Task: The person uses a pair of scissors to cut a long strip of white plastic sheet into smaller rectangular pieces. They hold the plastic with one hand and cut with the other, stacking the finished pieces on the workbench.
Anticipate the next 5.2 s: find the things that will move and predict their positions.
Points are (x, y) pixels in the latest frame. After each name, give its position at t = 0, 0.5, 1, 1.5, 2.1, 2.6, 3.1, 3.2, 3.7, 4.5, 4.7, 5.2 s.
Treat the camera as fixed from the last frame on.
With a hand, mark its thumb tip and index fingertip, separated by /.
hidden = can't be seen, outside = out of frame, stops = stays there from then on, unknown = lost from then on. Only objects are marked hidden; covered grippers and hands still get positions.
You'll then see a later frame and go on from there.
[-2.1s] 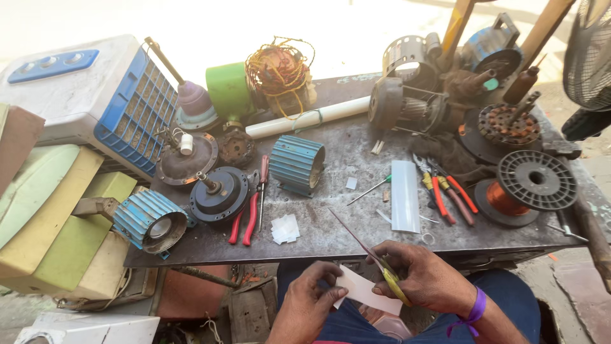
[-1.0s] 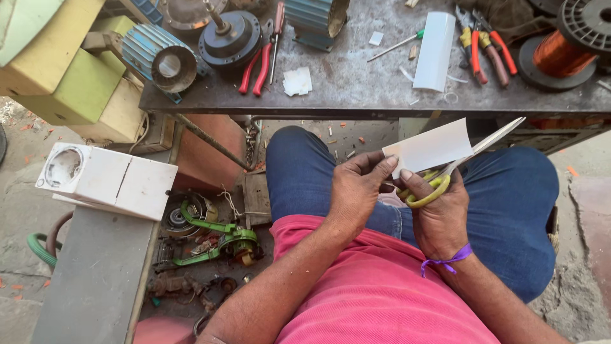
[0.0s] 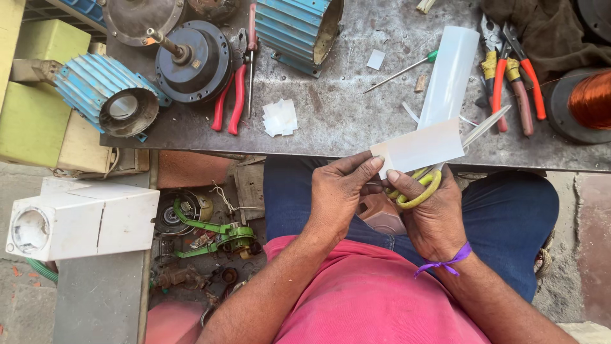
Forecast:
yellow-handled scissors: (443, 162) (435, 164) (430, 170) (429, 171) (423, 187) (389, 205) (390, 204) (390, 193) (392, 191) (445, 156) (448, 168) (405, 215)
long white plastic strip: (418, 148) (414, 145) (414, 150) (413, 149) (388, 129) (397, 132) (399, 133) (404, 139) (402, 143) (382, 142) stops
small white plastic template piece: (381, 161) (380, 156) (381, 158) (380, 155) (356, 141) (365, 138) (368, 140) (372, 144) (376, 151) (377, 199) (377, 188) (365, 179)
small white plastic piece: hidden hidden hidden hidden hidden hidden hidden hidden hidden (375, 198) (378, 187) (365, 177)
left hand: (377, 160)/(379, 153) (375, 157)/(378, 152) (381, 163)/(379, 155) (383, 170)/(377, 155) (358, 151)/(352, 135) (366, 152)/(361, 132) (368, 152)/(364, 133) (372, 156)/(368, 137) (378, 164)/(373, 144) (372, 204)/(377, 187) (379, 192)/(388, 186) (358, 178)/(367, 181)
right hand: (394, 175)/(408, 152) (391, 171)/(406, 149) (391, 173)/(404, 156) (392, 173)/(403, 156) (410, 203)/(399, 190) (373, 226)/(370, 208) (373, 223)/(373, 206) (375, 215)/(373, 199) (376, 209)/(376, 195) (394, 188)/(415, 165) (398, 190)/(420, 169) (403, 254)/(395, 234)

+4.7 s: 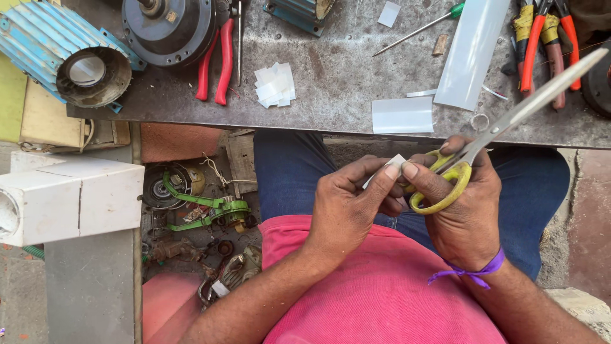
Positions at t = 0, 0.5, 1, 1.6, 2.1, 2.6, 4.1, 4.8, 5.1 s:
yellow-handled scissors: (477, 146) (417, 196) (411, 200) (410, 197) (424, 94) (461, 111) (468, 158) stops
long white plastic strip: (403, 116) (403, 116) (403, 116) (403, 116) (403, 116) (396, 150) (428, 145) stops
small white plastic template piece: (390, 166) (376, 155) (372, 153) (371, 151) (303, 90) (330, 137) (390, 158) stops
small white plastic piece: (392, 165) (378, 154) (372, 152) (370, 151) (302, 91) (270, 75) hidden hidden hidden
left hand: (392, 171)/(402, 163) (369, 154)/(378, 157) (361, 153)/(370, 155) (361, 150)/(369, 154) (303, 95)/(295, 88) (324, 146)/(327, 129) (386, 160)/(387, 158) stops
right hand: (414, 170)/(442, 145) (413, 240)/(404, 216) (400, 237)/(397, 214) (401, 229)/(397, 216) (413, 125)/(435, 89) (420, 154)/(438, 122) (411, 173)/(432, 148) stops

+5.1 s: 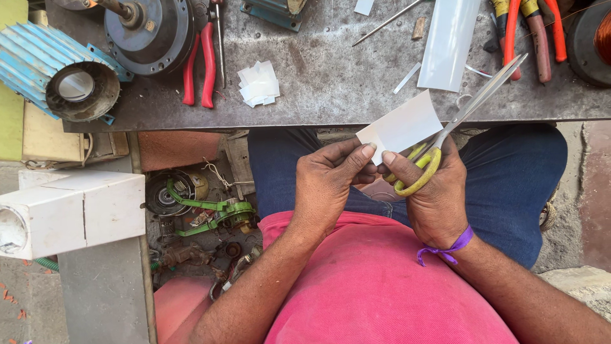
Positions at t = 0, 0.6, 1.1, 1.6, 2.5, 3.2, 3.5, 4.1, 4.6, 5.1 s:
yellow-handled scissors: (444, 134) (438, 137) (441, 137) (433, 141) (382, 175) (383, 157) (388, 149) (444, 121) (451, 126) (449, 128)
long white plastic strip: (401, 126) (396, 125) (398, 121) (373, 105) (375, 96) (390, 95) (370, 90) stops
small white plastic template piece: (370, 141) (367, 139) (371, 135) (347, 121) (349, 110) (360, 108) (363, 112) (373, 172) stops
small white plastic piece: hidden hidden hidden hidden hidden hidden (363, 112) (373, 172) stops
left hand: (368, 150)/(370, 143) (366, 148)/(354, 132) (375, 156)/(367, 132) (351, 138)/(340, 113) (351, 127)/(342, 100) (363, 129)/(354, 98) (365, 130)/(358, 101) (362, 184)/(370, 158) (363, 181)/(364, 153) (363, 178)/(364, 151)
right hand: (391, 157)/(410, 128) (387, 156)/(406, 128) (390, 151)/(407, 128) (425, 163)/(408, 148) (369, 207)/(364, 183) (366, 183)/(365, 163) (369, 172)/(369, 163) (394, 155)/(415, 127) (400, 162)/(423, 130) (396, 161)/(420, 133)

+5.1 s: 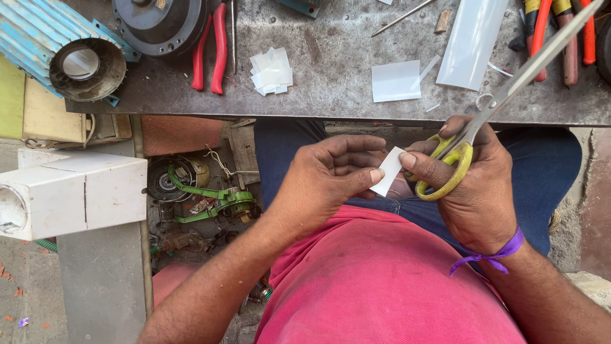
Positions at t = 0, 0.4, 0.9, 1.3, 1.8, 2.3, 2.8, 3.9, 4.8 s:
yellow-handled scissors: (475, 124) (477, 134) (403, 191) (402, 192) (400, 189) (401, 188) (410, 52) (427, 182) (439, 205)
long white plastic strip: (396, 81) (396, 81) (396, 81) (396, 81) (396, 81) (396, 81) (396, 81) (382, 192) (392, 215)
small white plastic template piece: (388, 171) (390, 152) (364, 140) (365, 142) (366, 142) (364, 140) hidden (360, 183) (368, 204)
small white plastic piece: (388, 171) (392, 151) (365, 140) (366, 142) (367, 142) (365, 140) (268, 69) hidden hidden
left hand: (379, 172)/(381, 144) (391, 159)/(401, 151) (354, 145)/(363, 142) (357, 146)/(364, 142) (355, 147)/(364, 143) (354, 143)/(364, 141) (270, 69)/(264, 53) (358, 180)/(358, 168) (364, 207)/(371, 191)
right hand: (414, 157)/(441, 128) (415, 156)/(446, 130) (398, 238)/(385, 203) (392, 233)/(387, 207) (390, 228)/(388, 208) (393, 219)/(389, 206) (408, 85)/(428, 47) (377, 208)/(397, 175) (390, 219)/(401, 195)

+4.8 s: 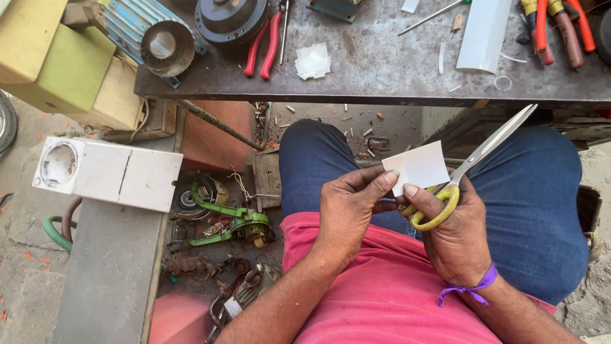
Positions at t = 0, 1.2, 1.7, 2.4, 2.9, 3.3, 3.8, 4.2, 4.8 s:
yellow-handled scissors: (458, 174) (456, 175) (456, 169) (405, 182) (401, 171) (405, 153) (450, 120) (454, 104) (476, 159)
long white plastic strip: (417, 168) (422, 162) (418, 153) (390, 102) (391, 81) (404, 76) (399, 68) stops
small white plastic template piece: (393, 176) (398, 171) (397, 162) (372, 117) (378, 102) (389, 103) (386, 117) (391, 147) (405, 164)
small white plastic piece: hidden hidden hidden hidden hidden hidden (386, 116) (391, 147) (405, 164)
left hand: (390, 175)/(395, 168) (394, 173)/(396, 165) (396, 179)/(394, 159) (374, 129)/(368, 110) (380, 112)/(374, 95) (388, 112)/(383, 97) (385, 125)/(386, 110) (387, 150)/(395, 132) (395, 163)/(404, 161)
right hand: (414, 189)/(422, 171) (415, 187)/(423, 169) (412, 181)/(423, 164) (389, 206)/(389, 191) (386, 190)/(385, 176) (389, 173)/(389, 161) (412, 141)/(424, 124) (410, 137)/(425, 115) (434, 187)/(443, 169)

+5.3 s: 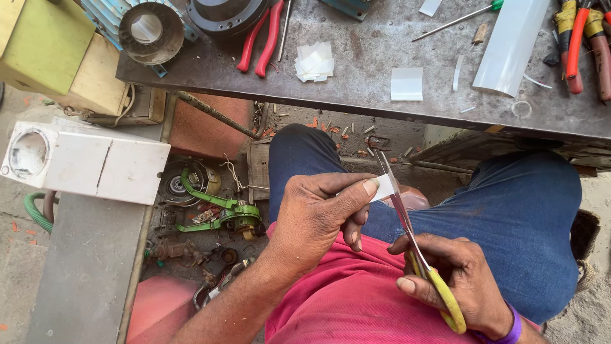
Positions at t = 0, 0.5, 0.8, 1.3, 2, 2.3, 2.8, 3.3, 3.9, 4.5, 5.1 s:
yellow-handled scissors: (411, 237) (410, 234) (421, 227) (423, 50) (463, 170) (458, 186) (460, 191) (456, 190) (450, 190) stops
long white plastic strip: (407, 84) (407, 84) (407, 84) (407, 84) (405, 212) (411, 198) (422, 199) (418, 202) (415, 202) stops
small white plastic template piece: (383, 186) (382, 182) (380, 180) (382, 191) (385, 202) (391, 189) (402, 190) (399, 200) (396, 201) stops
small white plastic piece: (383, 186) (382, 183) (380, 181) (308, 52) (302, 59) stops
left hand: (369, 187)/(380, 183) (368, 182)/(378, 178) (367, 179)/(378, 175) (308, 48)/(302, 46) (387, 203)/(385, 187) (394, 193)/(391, 191) (401, 194)/(401, 192) (391, 201)/(391, 197) (387, 203)/(389, 199) (384, 204)/(386, 201) (383, 206)/(386, 200)
right hand: (398, 282)/(395, 254) (398, 268)/(397, 250) (401, 254)/(401, 239) (418, 89)/(444, 51) (418, 202)/(432, 180) (411, 210)/(433, 185) (415, 209)/(434, 186) (410, 215)/(431, 185) (405, 218)/(420, 191) (404, 217)/(411, 192) (402, 220)/(410, 193)

